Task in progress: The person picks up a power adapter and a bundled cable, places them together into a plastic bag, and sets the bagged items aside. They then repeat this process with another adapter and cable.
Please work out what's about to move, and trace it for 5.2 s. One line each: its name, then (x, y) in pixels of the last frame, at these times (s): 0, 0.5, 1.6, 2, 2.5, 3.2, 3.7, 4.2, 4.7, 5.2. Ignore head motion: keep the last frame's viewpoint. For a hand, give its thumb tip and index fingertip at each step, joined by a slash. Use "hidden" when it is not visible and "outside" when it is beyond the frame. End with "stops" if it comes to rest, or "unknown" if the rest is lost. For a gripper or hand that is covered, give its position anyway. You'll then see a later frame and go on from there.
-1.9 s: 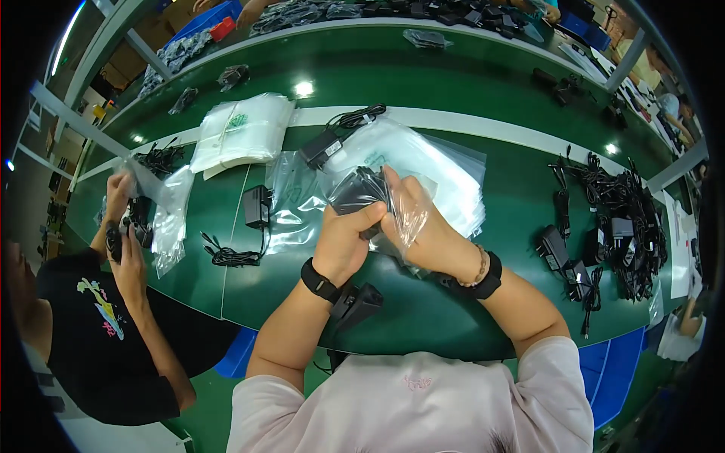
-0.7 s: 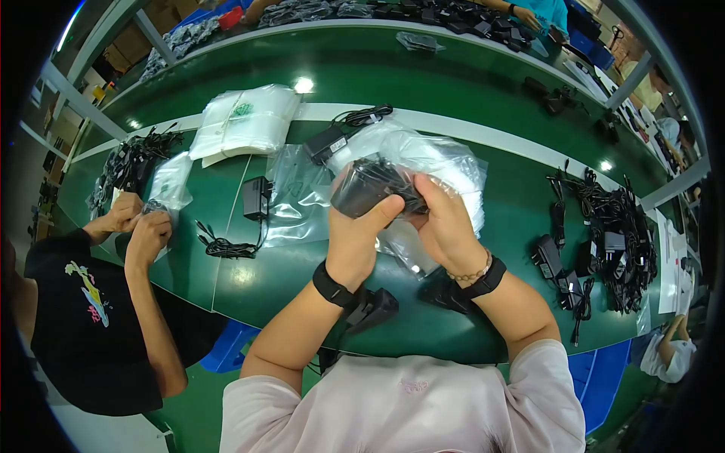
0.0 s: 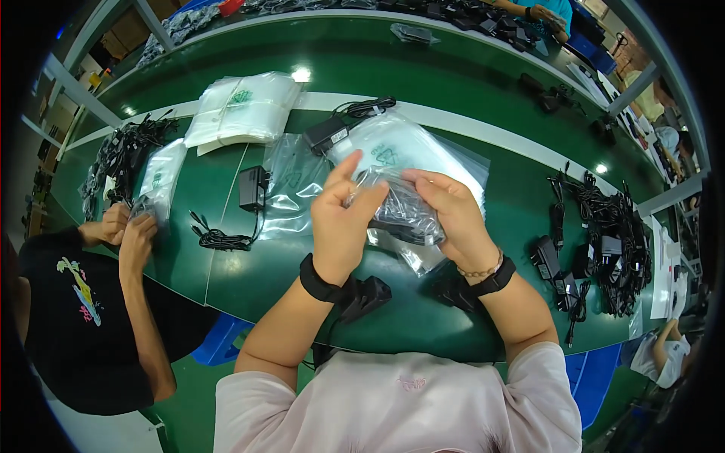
black power adapter in clear bag: (399, 205) (407, 171) (397, 62) stops
black power adapter with bundled cable: (540, 91) (540, 91) (540, 91) (514, 58) (469, 94) (367, 181) (391, 194) (420, 205) (393, 225) (401, 204)
left hand: (384, 194)/(379, 183) (352, 174)/(356, 162) (353, 201)/(355, 197) (352, 207)/(352, 202) (354, 210)/(353, 202) (371, 179)/(403, 134) (379, 201)/(391, 158) (426, 211)/(421, 187) (421, 226)/(386, 185) (427, 211)/(407, 179)
right hand: (421, 182)/(402, 172) (419, 145)/(404, 136) (521, 104)/(533, 87) (492, 89)/(505, 65) (494, 85)/(505, 71) (441, 250)/(433, 155) (445, 198)/(429, 159) (445, 204)/(423, 166) (441, 207)/(418, 217) (428, 198)/(410, 184)

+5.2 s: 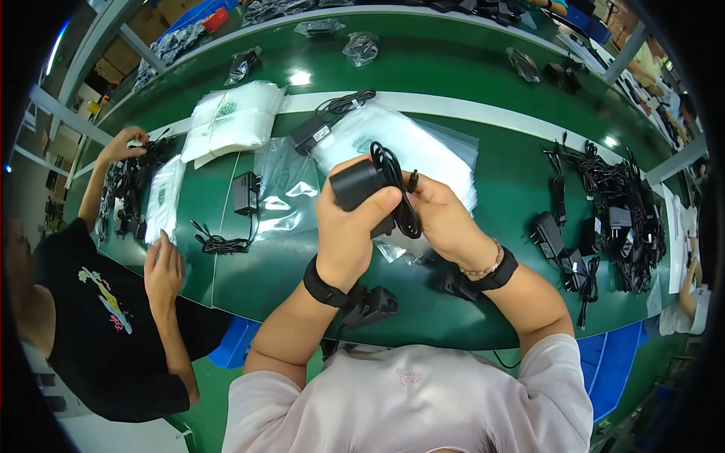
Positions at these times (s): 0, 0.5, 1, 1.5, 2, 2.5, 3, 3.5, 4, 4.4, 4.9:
black power adapter with bundled cable: (369, 190) (415, 162) (506, 165) (488, 174) (478, 191) (486, 200) (481, 192) (477, 202) (439, 197) (435, 208) (430, 219)
clear plastic bag: (399, 145) (399, 145) (399, 145) (418, 168) (403, 170) (400, 177) (394, 178) (385, 175) (349, 171) (362, 172) (360, 168)
left hand: (393, 195)/(374, 165) (440, 172)/(414, 137) (433, 217)/(425, 202) (414, 197)/(404, 194) (427, 214)/(413, 216) (435, 224)/(417, 226) (441, 234)/(416, 225) (417, 201)/(398, 199) (401, 185)/(400, 186) (401, 180)/(399, 182) (430, 205)/(428, 189)
right hand: (401, 182)/(384, 171) (438, 180)/(421, 157) (514, 161)/(510, 144) (497, 172)/(489, 156) (502, 185)/(476, 183) (511, 191)/(482, 190) (508, 183)/(479, 180) (500, 191)/(479, 179) (446, 199)/(453, 167) (439, 225)/(448, 175) (417, 232)/(417, 178)

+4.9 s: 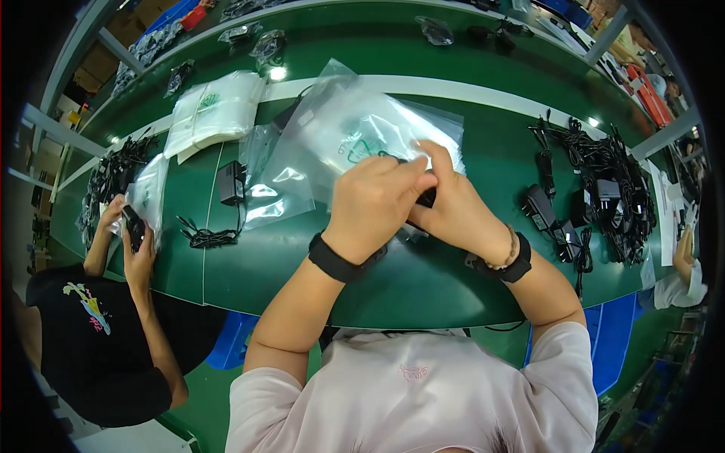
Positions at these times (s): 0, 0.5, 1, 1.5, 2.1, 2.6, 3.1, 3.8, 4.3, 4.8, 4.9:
black power adapter with bundled cable: (424, 193) (421, 147) (412, 145) (385, 173) (377, 121) (365, 109) (357, 132) (336, 166) (313, 165) (335, 168) (340, 164)
clear plastic bag: (357, 130) (367, 123) (363, 123) (305, 148) (360, 127) (349, 109) (341, 128) (347, 173) (310, 159) (342, 152) (347, 148)
left hand: (423, 176)/(420, 161) (413, 168)/(406, 150) (402, 162)/(390, 153) (380, 146)/(374, 143) (416, 178)/(416, 169) (411, 177)/(392, 145) (344, 128)/(352, 116) (359, 185)/(359, 155) (310, 161)/(319, 141) (319, 179)/(348, 140) (328, 185)/(355, 140)
right hand: (410, 207)/(408, 152) (431, 145)/(429, 113) (416, 157)/(428, 126) (383, 189)/(384, 136) (391, 131)/(406, 90) (390, 112)/(385, 80) (369, 135)/(378, 94) (352, 184)/(360, 105) (352, 187)/(352, 170) (429, 97)/(428, 107) (443, 96)/(440, 106)

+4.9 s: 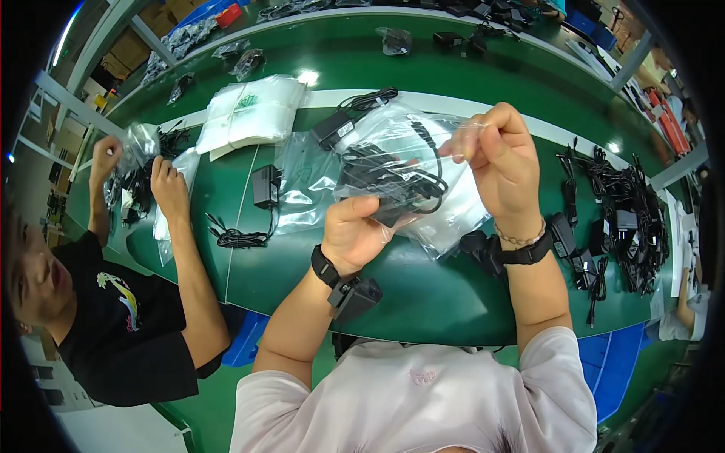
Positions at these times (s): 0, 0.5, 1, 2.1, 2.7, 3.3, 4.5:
black power adapter with bundled cable: (385, 182) (415, 186) (387, 173) (389, 192) (404, 196) (351, 178) (387, 196)
clear plastic bag: (394, 168) (439, 175) (397, 156) (390, 192) (404, 196) (354, 178) (392, 200)
left hand: (374, 202)/(400, 159) (400, 220)/(402, 153) (387, 203)/(389, 158) (363, 186)/(390, 164) (397, 206)/(401, 178) (337, 180)/(356, 162) (390, 192)/(393, 177)
right hand: (489, 129)/(484, 136) (568, 165)/(564, 157) (459, 143)/(451, 111) (435, 182)/(426, 172) (431, 181)/(419, 164) (424, 200)/(406, 184) (406, 177)/(410, 177)

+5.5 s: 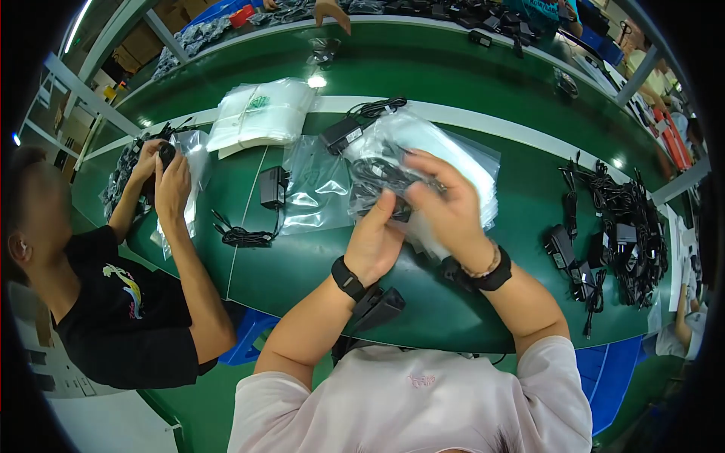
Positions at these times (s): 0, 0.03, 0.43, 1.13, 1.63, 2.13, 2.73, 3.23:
black power adapter with bundled cable: (385, 186) (392, 186) (444, 193) (440, 213) (430, 215) (422, 189) (407, 185) (415, 190)
clear plastic bag: (390, 181) (394, 181) (440, 178) (438, 203) (432, 201) (428, 173) (415, 165) (424, 169)
left hand: (384, 188)/(399, 173) (387, 190)/(402, 175) (419, 182)/(398, 132) (431, 181)/(424, 184) (430, 175)/(421, 157) (439, 212)/(405, 156) (418, 190)/(391, 160) (411, 193)/(399, 174)
right hand: (412, 186)/(414, 154) (416, 184)/(417, 153) (465, 150)/(460, 139) (454, 162)/(446, 163) (439, 189)/(428, 192) (445, 166)/(434, 162) (447, 166)/(439, 162) (439, 176)/(437, 171)

